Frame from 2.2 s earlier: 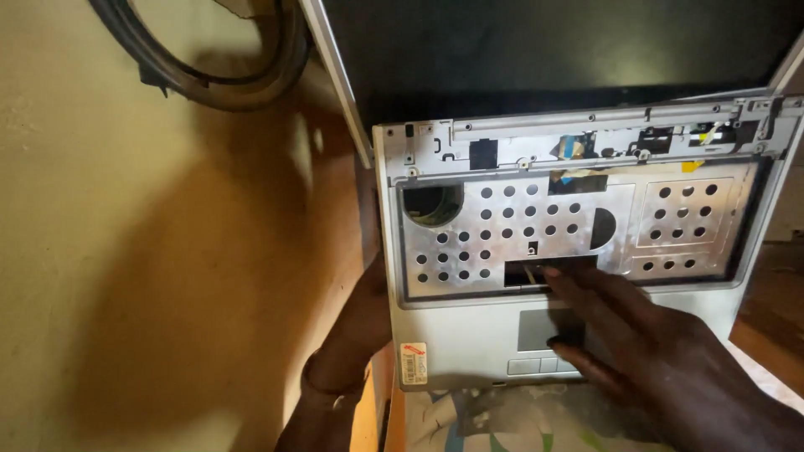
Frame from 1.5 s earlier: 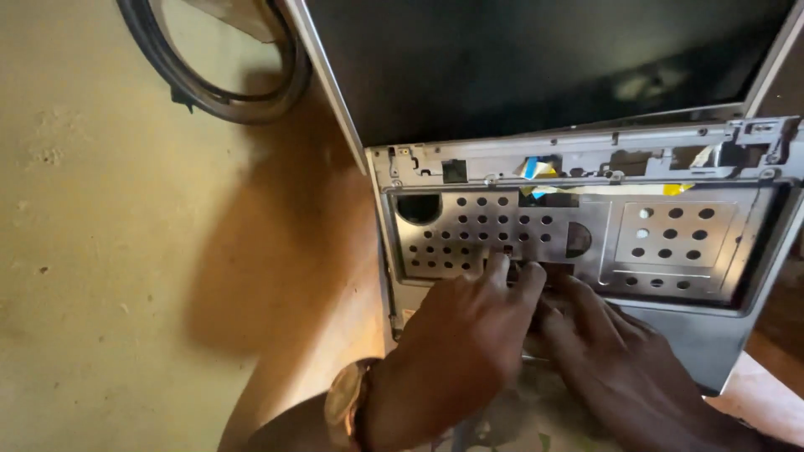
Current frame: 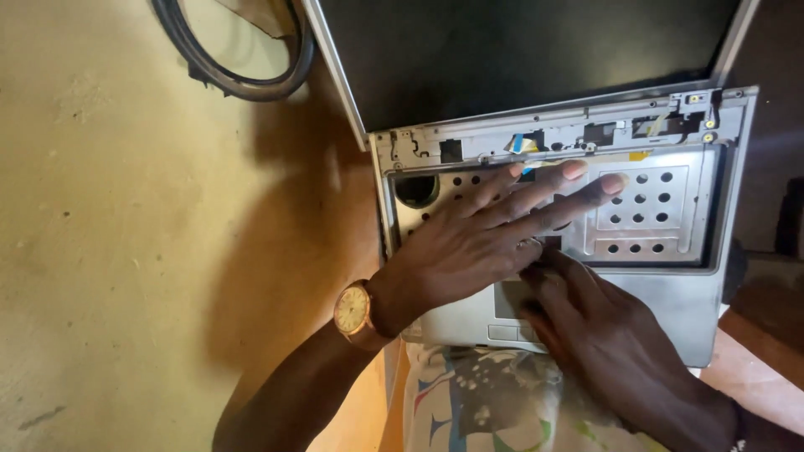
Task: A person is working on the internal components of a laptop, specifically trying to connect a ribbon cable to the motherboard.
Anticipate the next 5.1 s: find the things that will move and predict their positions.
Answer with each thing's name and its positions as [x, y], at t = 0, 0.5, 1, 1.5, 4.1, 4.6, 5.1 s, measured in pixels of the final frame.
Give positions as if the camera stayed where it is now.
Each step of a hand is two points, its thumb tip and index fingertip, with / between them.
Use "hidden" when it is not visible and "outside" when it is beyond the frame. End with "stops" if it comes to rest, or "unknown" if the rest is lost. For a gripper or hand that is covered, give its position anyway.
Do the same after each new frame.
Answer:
left hand: [510, 196]/[622, 195] [533, 234]/[589, 202] [526, 253]/[541, 237] [512, 252]/[522, 249] [528, 246]/[534, 232] [527, 248]/[535, 224] [528, 244]/[535, 231]
right hand: [530, 314]/[536, 285] [537, 309]/[544, 288] [524, 314]/[539, 291] [537, 294]/[530, 265] [651, 211]/[637, 193] [575, 286]/[552, 255] [554, 353]/[546, 262]

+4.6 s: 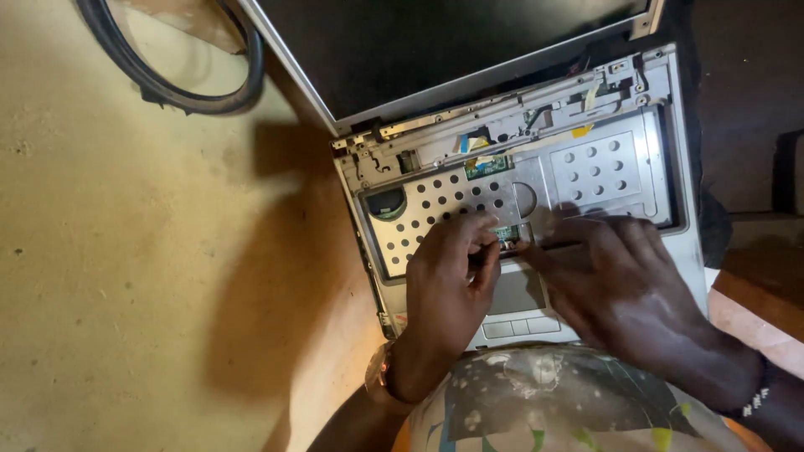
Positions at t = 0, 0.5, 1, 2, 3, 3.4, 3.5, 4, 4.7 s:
small white ribbon cable with blue tip: [507, 246] [507, 244] [506, 245] [490, 240] hidden hidden hidden [487, 248] [484, 247]
left hand: [497, 244]/[497, 219] [496, 240]/[498, 226] [492, 241]/[494, 228] [484, 240]/[482, 230] [498, 240]/[498, 211] [503, 234]/[509, 216] [504, 237]/[500, 219] [479, 287]/[481, 251] [516, 312]/[498, 242]
right hand: [555, 274]/[524, 247] [552, 346]/[520, 255] [550, 337]/[514, 287] [543, 336]/[497, 278] [532, 304]/[511, 261] [547, 305]/[515, 259] [548, 302]/[515, 257] [552, 301]/[508, 253] [558, 262]/[530, 223]

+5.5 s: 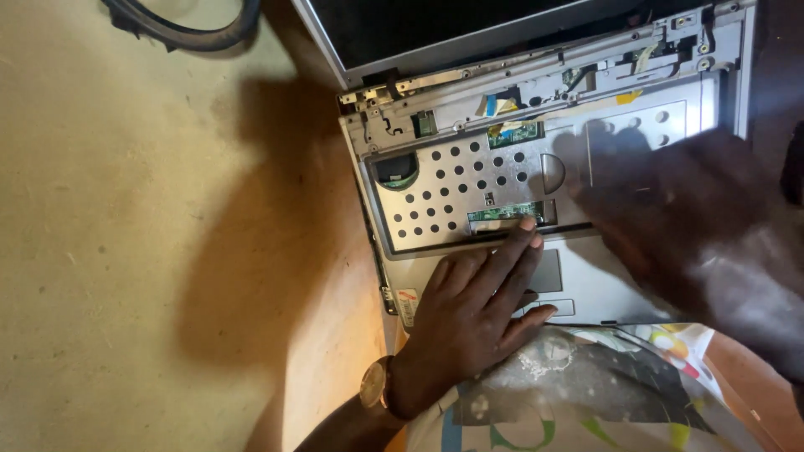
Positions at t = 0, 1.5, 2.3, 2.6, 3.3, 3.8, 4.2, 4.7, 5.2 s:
small white ribbon cable with blue tip: [507, 225] [511, 226] [523, 212] [522, 207] [534, 206] [533, 206] [537, 209] stops
left hand: [556, 306]/[535, 241] [550, 333]/[563, 254] [526, 324]/[547, 248] [536, 301]/[533, 237] [534, 215]/[523, 215] [534, 216]/[522, 218] [543, 214]/[527, 213] [547, 214]/[532, 213] [545, 228]/[543, 222]
right hand: [596, 202]/[585, 192] [640, 317]/[590, 269] [643, 340]/[591, 262] [637, 340]/[588, 255] [645, 329]/[594, 259] [646, 326]/[596, 258] [643, 332]/[596, 257] [650, 331]/[600, 255] [626, 284]/[598, 224]

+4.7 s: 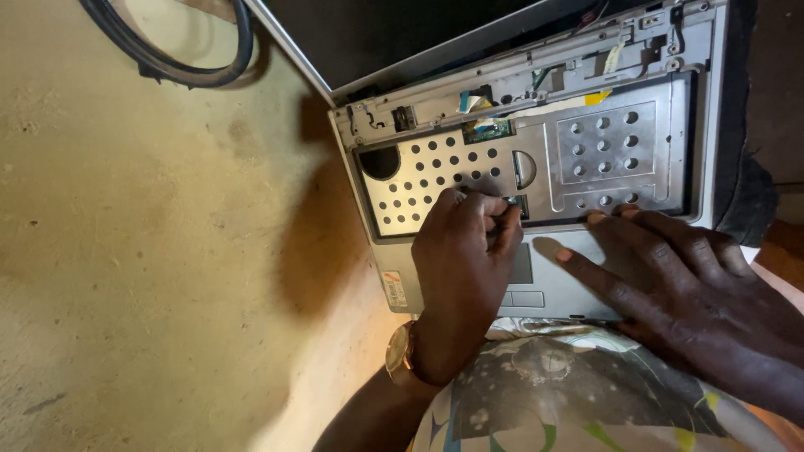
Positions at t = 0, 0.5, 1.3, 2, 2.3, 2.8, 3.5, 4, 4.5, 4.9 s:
left hand: [514, 211]/[500, 209] [510, 225]/[506, 219] [503, 229]/[495, 217] [505, 221]/[493, 226] [506, 215]/[497, 224] [516, 215]/[502, 221] [511, 218]/[502, 235] [509, 218]/[501, 233] [508, 218]/[501, 228] [509, 213]/[497, 222]
right hand: [619, 329]/[566, 254] [577, 284]/[551, 225] [515, 211]/[532, 222] [544, 208]/[533, 196] [573, 221]/[557, 199] [587, 230]/[575, 194] [586, 232]/[580, 192] [586, 230]/[573, 173] [589, 233]/[579, 180] [590, 234]/[580, 185]

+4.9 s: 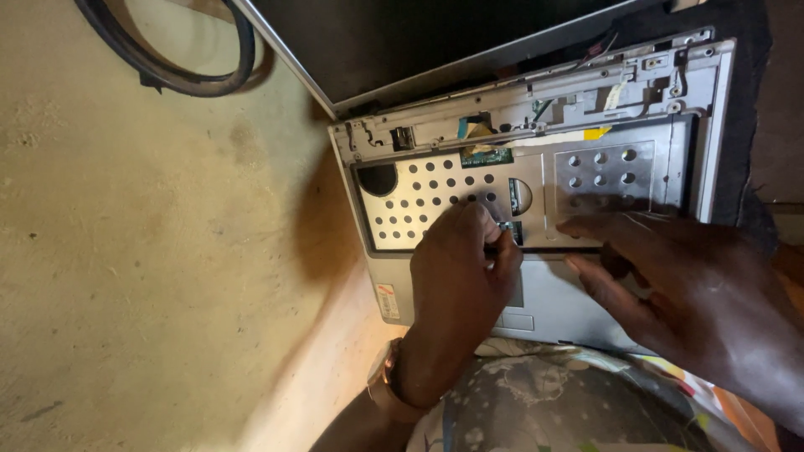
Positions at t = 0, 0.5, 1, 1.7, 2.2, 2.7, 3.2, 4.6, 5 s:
silver laptop top case with touchpad: [514, 206] [514, 206] [514, 206] [514, 206] [514, 206] [514, 206] [514, 206] [506, 203] [489, 204]
small white ribbon cable with blue tip: [505, 226] [509, 234] [504, 231] [492, 233] [485, 235] [490, 235] stops
left hand: [501, 239]/[488, 248] [507, 234]/[471, 224] [501, 231]/[470, 223] [484, 234]/[475, 233] [480, 236]/[466, 240] [483, 230]/[472, 236] [486, 229]/[474, 240] [378, 191]/[312, 149] [353, 191]/[311, 151]
right hand: [578, 268]/[571, 218] [579, 269]/[577, 217] [566, 274]/[563, 239] [547, 279]/[541, 244] [549, 272]/[543, 235] [562, 253]/[561, 206] [559, 251]/[559, 206] [500, 232]/[508, 228] [493, 231]/[499, 232]

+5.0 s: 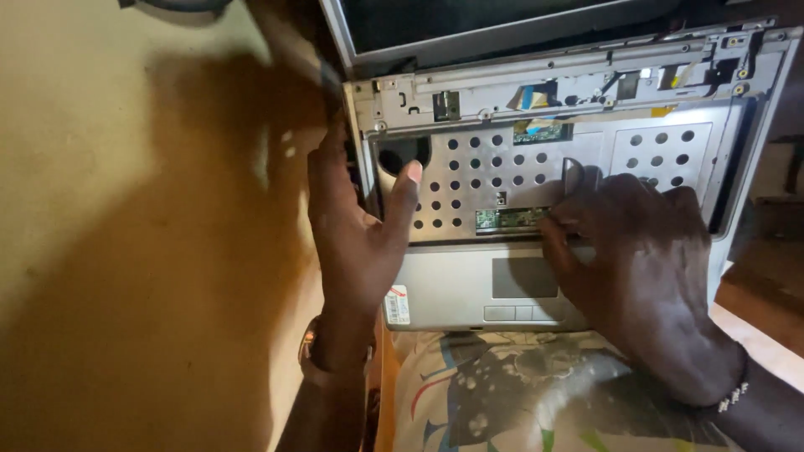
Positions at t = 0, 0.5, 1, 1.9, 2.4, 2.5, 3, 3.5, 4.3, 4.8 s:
silver laptop top case with touchpad: [564, 187] [520, 186] [512, 181] [571, 193] [579, 195] [578, 191] [571, 196] [564, 198] [568, 202] [561, 197]
small white ribbon cable with blue tip: [548, 218] hidden hidden [553, 225] [553, 225] [553, 225] [552, 226] [552, 230] [553, 240] [561, 234]
left hand: [409, 168]/[351, 112] [381, 185]/[319, 122] [388, 185]/[326, 132] [527, 229]/[514, 195] [560, 200]/[490, 90] [553, 196]/[479, 86] [539, 200]/[469, 103] [533, 200]/[455, 109] [554, 212]/[486, 111] [547, 224]/[539, 86]

